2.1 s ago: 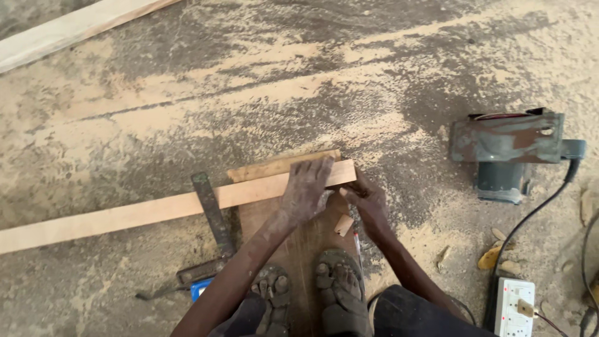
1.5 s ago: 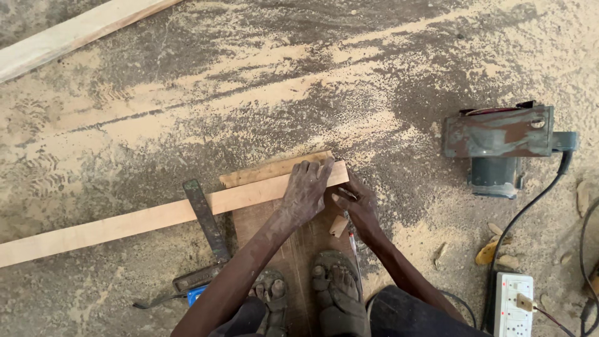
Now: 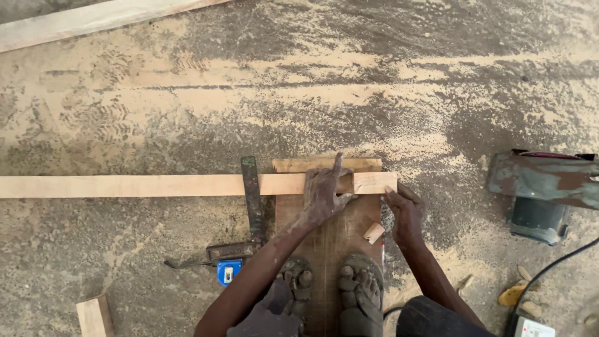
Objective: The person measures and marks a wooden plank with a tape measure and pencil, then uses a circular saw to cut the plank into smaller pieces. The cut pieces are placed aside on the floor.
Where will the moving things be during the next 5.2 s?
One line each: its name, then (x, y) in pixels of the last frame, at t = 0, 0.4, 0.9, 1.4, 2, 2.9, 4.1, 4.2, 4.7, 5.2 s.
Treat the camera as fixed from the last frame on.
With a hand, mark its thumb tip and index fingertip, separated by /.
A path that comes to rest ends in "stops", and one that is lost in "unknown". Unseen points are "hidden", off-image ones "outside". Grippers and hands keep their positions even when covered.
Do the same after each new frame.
pen with red end: (383, 255) (383, 255) (383, 255) (383, 255) (383, 255) (389, 259) (424, 222) (426, 216) (411, 234) (419, 205)
left hand: (353, 198)/(338, 150) (351, 196)/(337, 151) (352, 198)/(344, 155) (357, 197)/(359, 168) (364, 203)/(360, 162) (368, 196)/(368, 153) (360, 223)/(354, 191) (375, 240)/(367, 207) (374, 236)/(378, 219) (360, 194)/(359, 166)
right hand: (390, 191)/(388, 180) (390, 192)/(388, 182) (390, 193)/(390, 180) (394, 192)/(395, 177) (394, 201)/(407, 182) (400, 233)/(411, 218) (436, 219)/(449, 215) (435, 218)/(445, 213) (389, 234)/(389, 231) (398, 192)/(395, 184)

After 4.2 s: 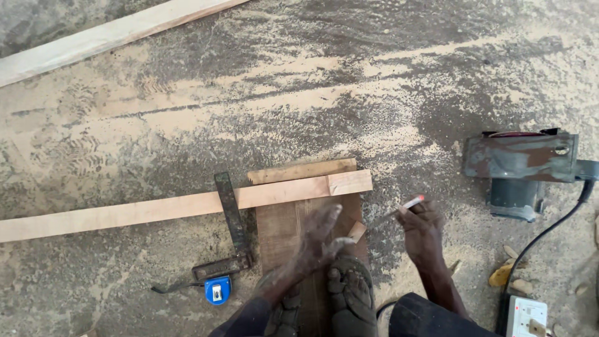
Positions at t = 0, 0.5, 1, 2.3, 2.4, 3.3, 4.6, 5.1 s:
short rectangular wooden block: outside outside outside outside outside outside outside (303, 232)
pen with red end: (400, 210) (387, 229) (387, 200) (329, 279) (313, 277) (315, 259) stops
blue and white tape measure: (217, 290) (217, 290) (217, 290) (217, 290) (216, 292) (244, 287) (340, 253) (338, 253)
left hand: (350, 241)/(338, 209) (348, 237)/(349, 220) (330, 198)/(326, 170) (226, 272)/(206, 260) (217, 288)/(198, 282) (275, 297)/(259, 279) outside (283, 253)/(288, 224)
right hand: (405, 212)/(413, 206) (363, 233)/(364, 230) (365, 191)/(362, 183) (325, 259)/(309, 241) (321, 262)/(303, 243) (297, 300)/(287, 274) (330, 259)/(336, 238) (337, 258)/(336, 243)

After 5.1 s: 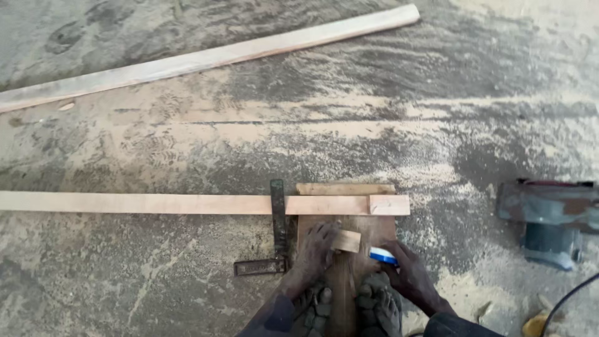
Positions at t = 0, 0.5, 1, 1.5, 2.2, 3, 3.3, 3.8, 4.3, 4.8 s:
short rectangular wooden block: (344, 241) (360, 238) (360, 238) (360, 238) (360, 238) (360, 238) (360, 238) (360, 238) (360, 238) (363, 242)
blue and white tape measure: (383, 256) (349, 262) (388, 246) (391, 237) (390, 241) (406, 238) (406, 237) (408, 236) (408, 236) (420, 210)
left hand: (331, 250)/(340, 224) (337, 259)/(341, 257) (313, 234)/(309, 230) (333, 237)/(328, 227) (350, 237)/(344, 230) (348, 234)/(342, 227) (349, 235)/(342, 227) (352, 234)/(344, 227) (355, 237)/(347, 220) (363, 253)/(356, 227)
right hand: (380, 262)/(381, 247) (349, 271)/(344, 252) (386, 257)/(373, 243) (390, 248)/(379, 235) (389, 248)/(379, 241) (399, 250)/(394, 237) (401, 247)/(393, 237) (410, 248)/(394, 236) (411, 245)/(396, 236) (416, 213)/(417, 209)

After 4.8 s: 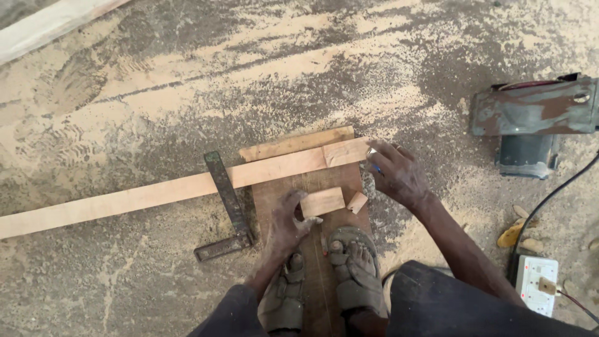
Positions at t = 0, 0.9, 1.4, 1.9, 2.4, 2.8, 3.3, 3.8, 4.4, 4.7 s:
short rectangular wooden block: (345, 153) (383, 182) (380, 175) (375, 182) (368, 183) (368, 184) (369, 183) (366, 184) (364, 179) (372, 180)
short rectangular wooden block: (322, 202) (346, 150) stops
blue and white tape measure: (374, 159) (404, 174) (393, 166) (382, 165) (379, 168) (378, 168) (378, 166) (375, 168) (385, 180) (393, 178)
left hand: (318, 221)/(305, 194) (343, 162)/(332, 137) (344, 159)/(334, 128) (327, 170)/(298, 126) (316, 172)/(285, 126) (315, 171)/(286, 127) (314, 168)/(290, 126) (314, 171)/(290, 128) (316, 223)/(310, 201) (312, 229)/(309, 197)
right hand: (371, 163)/(371, 158) (391, 178)/(393, 157) (386, 172)/(382, 143) (366, 174)/(369, 144) (357, 177)/(362, 150) (358, 178)/(361, 151) (361, 175)/(360, 155) (355, 175)/(356, 156) (371, 184)/(370, 169) (380, 193)/(379, 170)

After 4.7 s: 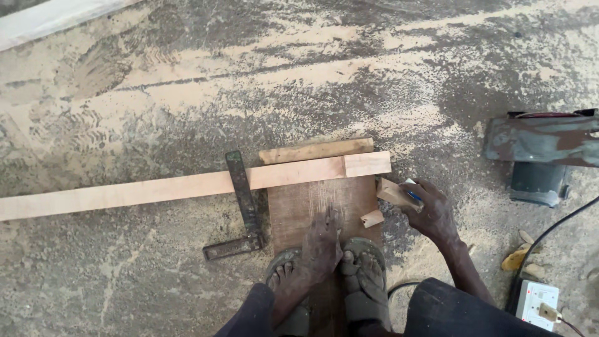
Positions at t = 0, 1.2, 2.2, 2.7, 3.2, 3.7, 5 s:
short rectangular wooden block: (396, 195) (358, 231) (165, 283) stops
pen with red end: (334, 239) (334, 239) (334, 239) (322, 232) (423, 174) (409, 182) (396, 233)
blue and white tape measure: (413, 194) (415, 218) (413, 224) stops
left hand: (333, 238)/(332, 205) (341, 244)/(337, 213) (173, 292)/(148, 289) (307, 214)/(300, 187) (316, 238)/(318, 206) (323, 229)/(321, 204) (328, 230)/(318, 206)
right hand: (402, 208)/(404, 185) (404, 226)/(418, 213) (369, 243)/(349, 226) (350, 233)/(349, 225) (402, 174)/(396, 167) (389, 169)/(387, 164) (372, 206)/(373, 195)

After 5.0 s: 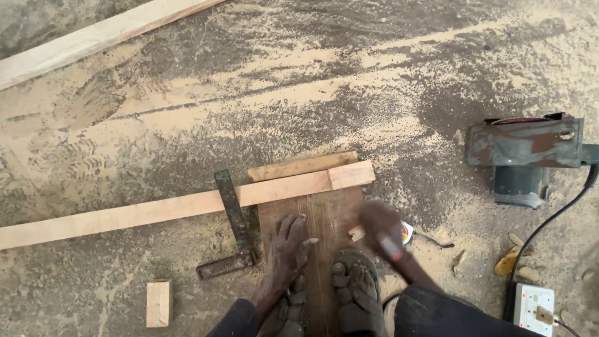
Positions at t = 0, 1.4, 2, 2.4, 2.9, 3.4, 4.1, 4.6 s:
short rectangular wooden block: (351, 175) (351, 175) (351, 175) (351, 175) (351, 175) (350, 170) (329, 132) (324, 143)
pen with red end: (384, 242) (179, 282) (186, 272) (186, 272) (186, 272) hidden hidden hidden
dark metal try square: (238, 227) (238, 227) (238, 227) (226, 267) (239, 267) stops
small wood offcut: (357, 233) hidden hidden (360, 238) (330, 131) (308, 72) stops
long narrow wooden plank: (185, 206) (185, 206) (185, 206) (185, 206) (185, 206) (177, 207) (171, 207) (164, 209)
left hand: (312, 242)/(302, 219) (211, 251)/(204, 239) (249, 257)/(225, 240) (246, 274)/(228, 260) (235, 273)/(228, 247) (235, 208)/(223, 183) stops
right hand: (356, 216)/(356, 206) (379, 260)/(375, 248) (388, 262)/(387, 248) (367, 243)/(366, 230) (356, 167)/(355, 140) (358, 180)/(350, 154) (339, 144)/(330, 120) (333, 153)/(324, 126)

